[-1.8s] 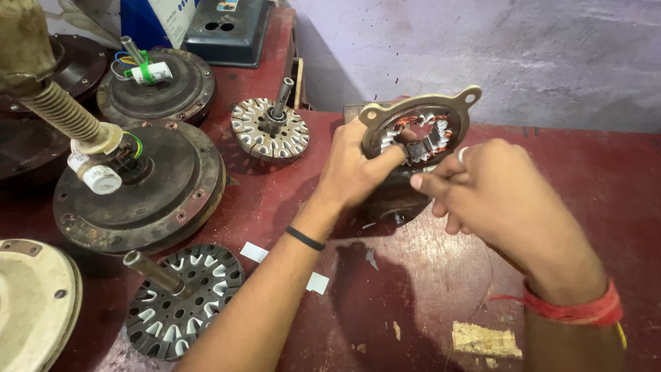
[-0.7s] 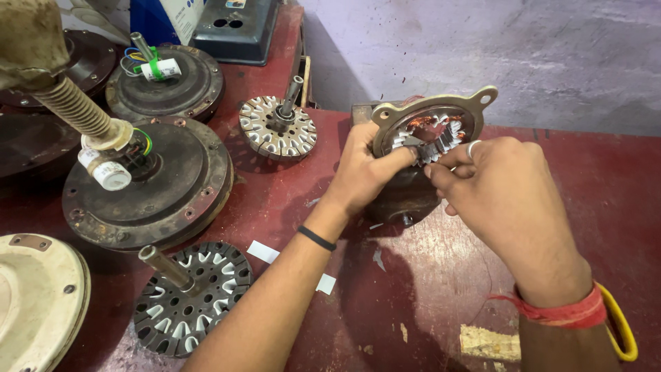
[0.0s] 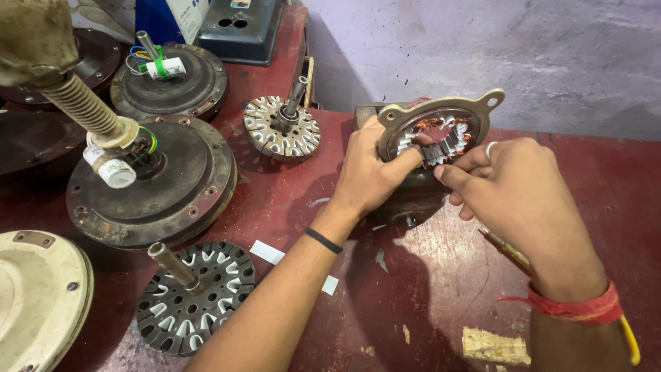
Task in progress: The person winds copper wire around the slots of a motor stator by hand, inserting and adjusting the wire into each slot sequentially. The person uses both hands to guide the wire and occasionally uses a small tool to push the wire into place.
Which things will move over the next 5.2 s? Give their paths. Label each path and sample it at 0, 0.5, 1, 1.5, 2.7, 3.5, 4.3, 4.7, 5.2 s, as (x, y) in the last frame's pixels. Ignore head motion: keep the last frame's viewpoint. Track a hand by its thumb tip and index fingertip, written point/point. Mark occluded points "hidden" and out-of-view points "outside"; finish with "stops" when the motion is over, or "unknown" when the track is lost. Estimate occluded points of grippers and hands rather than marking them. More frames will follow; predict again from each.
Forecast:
thin copper wire strand: (433, 169) (436, 183) (439, 180) (438, 181) (437, 180) (437, 181) stops
left hand: (415, 151)/(425, 138) (435, 168)/(426, 143) (441, 173)/(428, 107) (438, 174)/(429, 144) (432, 166)/(430, 137) (435, 169)/(431, 139) (430, 165)/(428, 141) (384, 156)/(393, 151) (394, 161)/(416, 133)
right hand: (445, 173)/(455, 180) (449, 173)/(481, 145) (444, 168)/(446, 139) (443, 171)/(440, 141) (445, 170)/(444, 147) (444, 169)/(447, 139) (442, 168)/(446, 136) (440, 171)/(445, 138) (442, 167)/(446, 145)

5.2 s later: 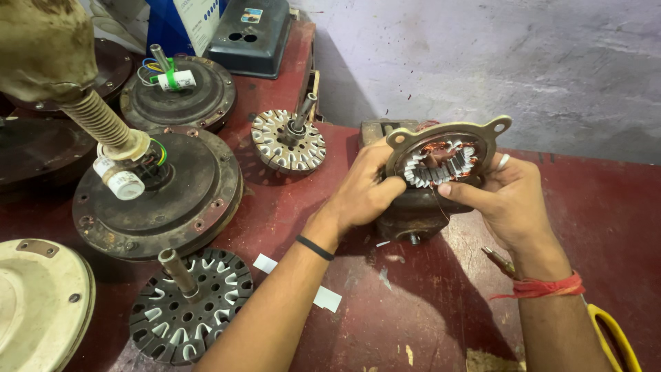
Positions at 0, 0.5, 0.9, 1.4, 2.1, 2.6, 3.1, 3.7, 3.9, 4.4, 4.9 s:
thin copper wire strand: (438, 203) (439, 205) (438, 205) (439, 205) (439, 207) (435, 203) (435, 201) (435, 204) (436, 222) (438, 209) (439, 208)
left hand: (400, 180)/(423, 153) (386, 162)/(414, 141) (426, 160)/(430, 154) (429, 157)/(428, 153) (429, 157)/(415, 160) (413, 160)/(407, 161) (411, 183)/(418, 139) (436, 188)/(429, 148) (435, 190)/(429, 150) (442, 193)/(436, 160) (440, 192)/(433, 163)

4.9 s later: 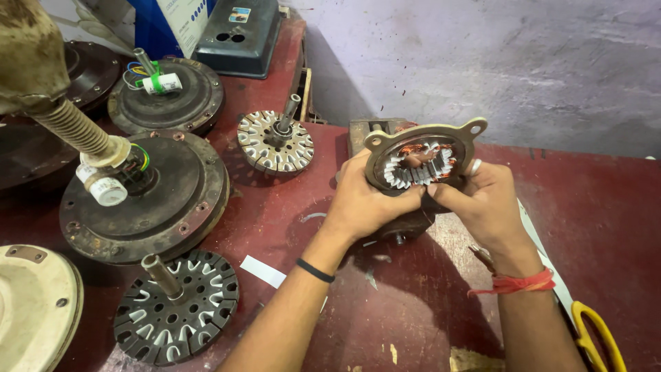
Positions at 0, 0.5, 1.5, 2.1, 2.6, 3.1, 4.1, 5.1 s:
thin copper wire strand: (423, 208) (424, 204) (425, 214) (426, 213) (444, 215) (457, 212) (425, 204) (428, 179)
right hand: (431, 184)/(427, 167) (432, 221)/(439, 215) (446, 236)/(447, 243) (446, 235)/(445, 239) (481, 247)/(482, 252) (523, 251)/(528, 250) (432, 217)/(438, 195) (439, 175)/(438, 164)

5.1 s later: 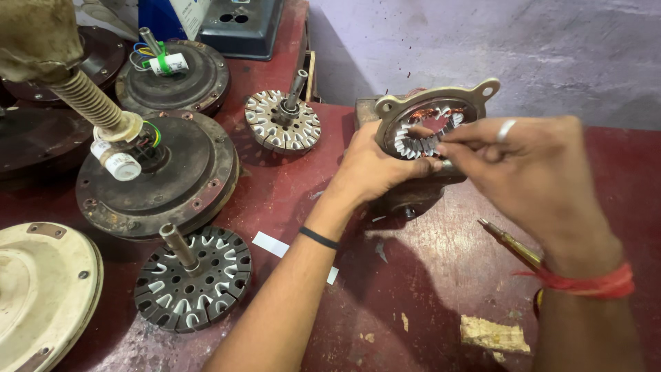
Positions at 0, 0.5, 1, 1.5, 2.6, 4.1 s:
thin copper wire strand: (438, 150) (457, 155) (436, 155) (424, 156) (422, 157) (431, 174)
left hand: (435, 168)/(431, 140) (436, 163)/(429, 138) (428, 162)/(433, 137) (418, 158)/(426, 135) (400, 154)/(411, 142) (463, 202)/(404, 232)
right hand: (450, 144)/(448, 133) (504, 156)/(482, 148) (457, 156)/(454, 148) (432, 166)/(437, 149) (433, 159)/(436, 125) (442, 156)/(443, 118)

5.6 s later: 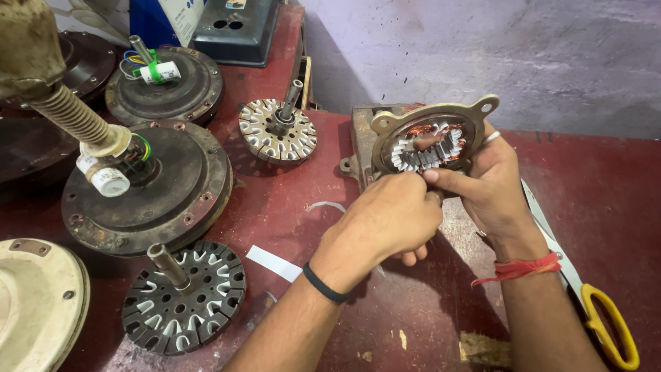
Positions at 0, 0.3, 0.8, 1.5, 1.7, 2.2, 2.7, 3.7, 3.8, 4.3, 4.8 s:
thin copper wire strand: (422, 176) (420, 194) (425, 213) (423, 206) (423, 205) (421, 193) (431, 197) (425, 195) (424, 197) (422, 201) (419, 209)
left hand: (431, 197)/(422, 230) (441, 217)/(388, 240) (436, 187)/(430, 118) (429, 177)/(430, 142) (425, 179)/(419, 149) (418, 169)/(422, 151) (422, 174)/(423, 152) (422, 176)/(423, 147) (424, 176)/(425, 147) (421, 173)/(426, 149) (422, 171)/(421, 141)
right hand: (428, 174)/(441, 122) (427, 172)/(434, 130) (438, 171)/(454, 113) (439, 167)/(459, 115) (462, 178)/(481, 141) (430, 202)/(435, 206) (476, 223)/(473, 236) (445, 167)/(464, 130) (444, 166)/(466, 128) (457, 173)/(469, 148) (421, 240)/(407, 201)

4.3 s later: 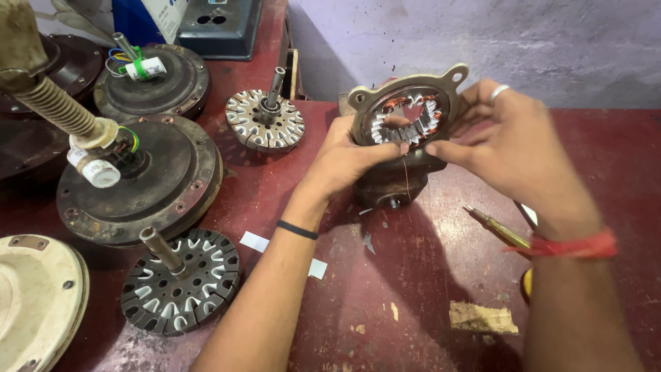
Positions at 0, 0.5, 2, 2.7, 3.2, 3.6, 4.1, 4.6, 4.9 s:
thin copper wire strand: (407, 178) (404, 185) (428, 143) (460, 147) (417, 143) (403, 154) (415, 151) (402, 150) (403, 156)
left hand: (404, 151)/(408, 127) (404, 148)/(403, 119) (416, 164)/(412, 120) (416, 156)/(408, 112) (416, 149)/(399, 90) (397, 147)/(396, 97) (409, 138)/(407, 116) (385, 139)/(388, 135) (380, 142)/(401, 127)
right hand: (439, 149)/(450, 123) (405, 213)/(391, 178) (467, 152)/(449, 137) (495, 154)/(492, 144) (426, 148)/(419, 129) (403, 163)/(401, 128) (420, 165)/(432, 151) (405, 155)/(414, 151) (406, 169)/(414, 162)

